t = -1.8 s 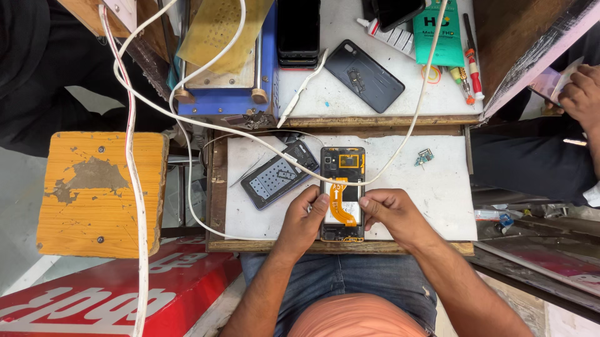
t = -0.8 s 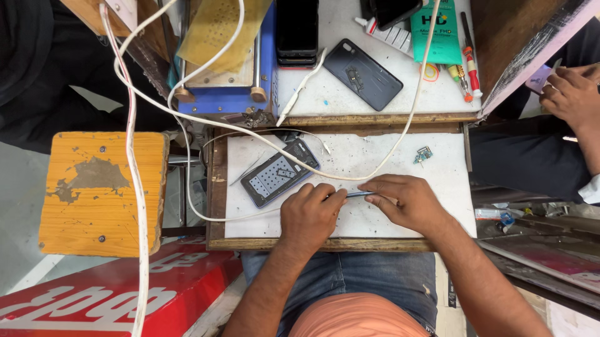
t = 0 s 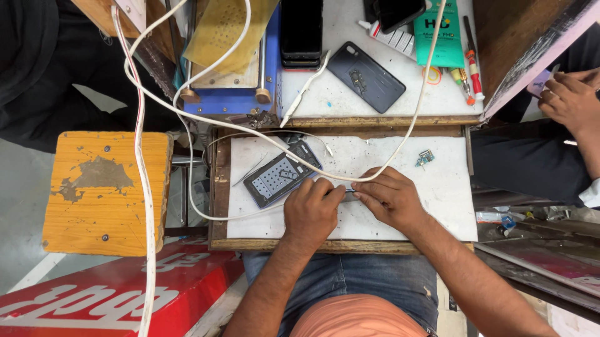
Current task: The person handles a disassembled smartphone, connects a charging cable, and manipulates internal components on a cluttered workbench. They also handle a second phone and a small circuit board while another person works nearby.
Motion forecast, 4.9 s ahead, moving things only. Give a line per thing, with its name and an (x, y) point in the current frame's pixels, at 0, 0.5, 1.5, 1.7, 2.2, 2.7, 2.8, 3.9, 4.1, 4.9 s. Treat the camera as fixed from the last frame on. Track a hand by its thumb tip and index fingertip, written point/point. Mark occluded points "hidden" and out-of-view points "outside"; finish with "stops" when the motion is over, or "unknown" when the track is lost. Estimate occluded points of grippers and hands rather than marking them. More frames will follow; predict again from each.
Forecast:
black smartphone with exposed back and orange flex cable: (348, 192) (330, 194) (342, 205) (355, 207) (362, 202) (371, 200) (371, 200) (366, 206) (365, 208) (374, 176)
left hand: (339, 196)/(343, 187) (328, 199)/(324, 191) (341, 212)/(337, 201) (353, 215)/(346, 200) (354, 209)/(343, 188) (361, 208)/(354, 192) (361, 205)/(355, 189) (320, 210)/(324, 203) (328, 209)/(314, 186) (336, 219)/(336, 208)
right hand: (356, 196)/(355, 185) (338, 198)/(333, 186) (360, 215)/(359, 199) (363, 214)/(360, 199) (380, 208)/(377, 196) (397, 202)/(397, 190) (396, 202)/(397, 191) (401, 189)/(376, 186) (388, 213)/(364, 196) (359, 192)/(360, 179)

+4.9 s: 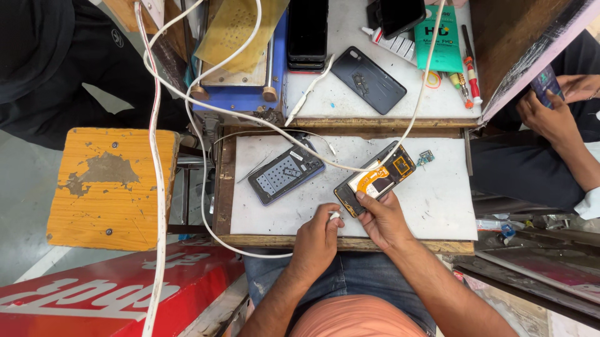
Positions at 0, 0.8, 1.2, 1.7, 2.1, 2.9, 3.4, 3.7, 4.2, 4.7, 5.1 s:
black smartphone with exposed back and orange flex cable: (375, 179) (367, 179) (367, 176) (362, 181) (343, 182) (339, 188) (335, 188) (335, 188) (335, 188) (335, 188) (336, 183)
white charging cable: (204, 159) (205, 158) (205, 159) (205, 153) (208, 150) (209, 148) (208, 143) stops
left hand: (337, 220)/(337, 209) (332, 214)/(326, 207) (330, 209)/(322, 199) (349, 221)/(340, 184) (326, 200)/(333, 193) (312, 195)/(309, 189) (344, 270)/(329, 275) (328, 272)/(319, 273) (335, 245)/(326, 254) (343, 254)/(338, 243) (336, 216)/(326, 181)
right hand: (360, 194)/(361, 181) (351, 198)/(350, 183) (349, 194)/(349, 182) (363, 191)/(349, 178) (383, 197)/(372, 179) (374, 232)/(365, 225) (386, 286)/(379, 277) (389, 275)/(378, 264) (399, 275)/(385, 264) (397, 275)/(385, 266) (395, 287)/(379, 280)

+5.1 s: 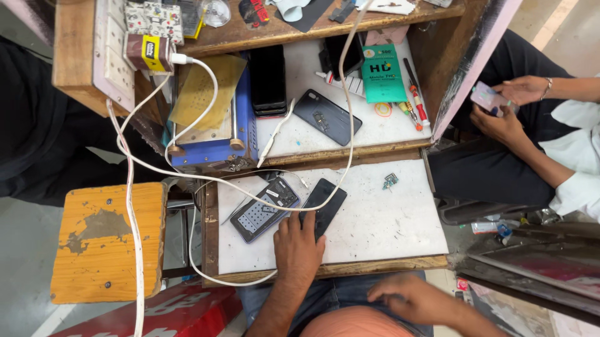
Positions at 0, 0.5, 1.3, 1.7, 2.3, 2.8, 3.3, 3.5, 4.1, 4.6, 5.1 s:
black smartphone with exposed back and orange flex cable: (320, 209) (317, 213) (319, 211) (318, 211) (316, 210) (317, 213) (310, 220) (309, 218) (308, 220) (307, 218) (303, 221)
left hand: (325, 240)/(310, 208) (319, 244)/(308, 215) (322, 240)/(309, 210) (322, 238)/(307, 211) (323, 239)/(307, 212) (315, 238)/(307, 213) (378, 202)/(371, 180) (330, 205)/(327, 187) (370, 199)/(366, 180) (368, 195)/(363, 181) (341, 189)/(342, 178)
right hand: (390, 305)/(373, 299) (343, 209)/(338, 188) (321, 216)/(326, 185) (324, 215)/(328, 183) (311, 211)/(323, 172) (331, 192)/(323, 183) (337, 201)/(326, 189) (332, 207)/(318, 190) (337, 194)/(320, 188) (330, 200)/(319, 193) (332, 211)/(315, 188)

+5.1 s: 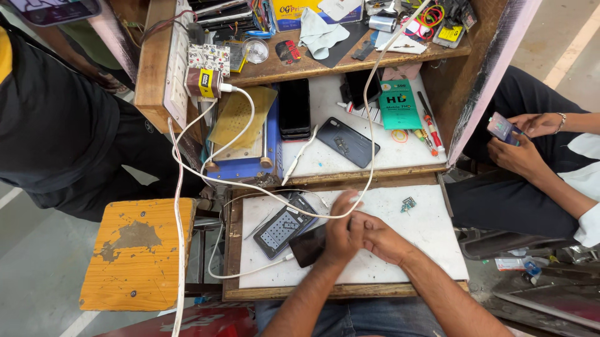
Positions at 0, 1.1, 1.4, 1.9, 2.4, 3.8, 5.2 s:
left hand: (359, 210)/(360, 201) (274, 232)/(280, 216) (330, 246)/(333, 227) (313, 245)/(314, 227) (308, 279)/(308, 276) (314, 279)/(312, 275) (316, 277)/(313, 274)
right hand: (350, 233)/(333, 210) (354, 243)/(337, 217) (359, 219)/(339, 213) (357, 225)/(340, 212) (362, 236)/(341, 212) (363, 238)/(345, 215) (358, 236)/(343, 212)

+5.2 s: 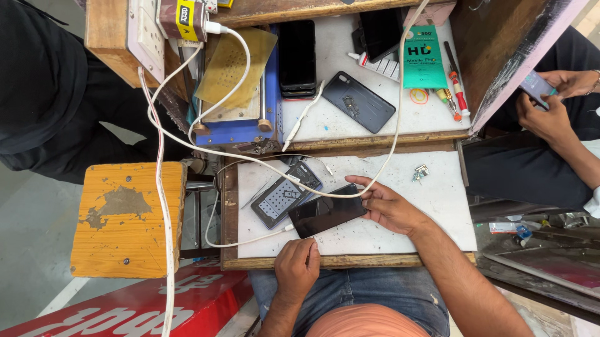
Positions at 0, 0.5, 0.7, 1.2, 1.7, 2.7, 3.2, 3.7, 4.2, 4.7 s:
black smartphone with exposed back and orange flex cable: (327, 211) (328, 212) (328, 216) (333, 213) (360, 198) (348, 203) (343, 206) stops
left hand: (315, 244)/(312, 240) (299, 240)/(292, 227) (295, 232)/(284, 215) (302, 231)/(299, 222) (352, 240)/(345, 226) (328, 219)/(327, 222) (327, 225)/(327, 218) (326, 226)/(325, 223) (327, 230)/(327, 224) (318, 222)/(319, 220)
right hand: (361, 204)/(345, 178) (361, 207)/(347, 177) (364, 211)/(349, 182) (370, 191)/(360, 167) (360, 194)/(347, 175) (355, 195)/(345, 190) (352, 199)/(345, 194) stops

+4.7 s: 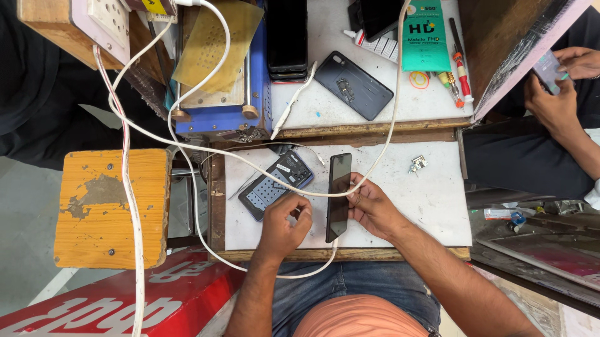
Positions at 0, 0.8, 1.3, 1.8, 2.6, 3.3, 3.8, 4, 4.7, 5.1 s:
black smartphone with exposed back and orange flex cable: (338, 198) (337, 196) (347, 195) (346, 195) (356, 197) (341, 201) (330, 189) (333, 189) (335, 196) (322, 200)
left hand: (310, 212)/(311, 209) (318, 216)/(317, 214) (255, 209)/(259, 213) (336, 209)/(334, 208) (297, 202)/(293, 189) (327, 196)/(324, 196) (323, 216)/(311, 190) (322, 213)/(312, 185) (317, 218)/(311, 192) (330, 224)/(309, 182)
right hand: (348, 191)/(339, 182) (346, 190)/(341, 183) (354, 186)/(342, 177) (355, 187)/(345, 182) (353, 193)/(338, 178) (349, 187)/(337, 182) (350, 184)/(334, 172) (354, 186)/(336, 174) (353, 191)/(336, 183) (342, 202)/(329, 188)

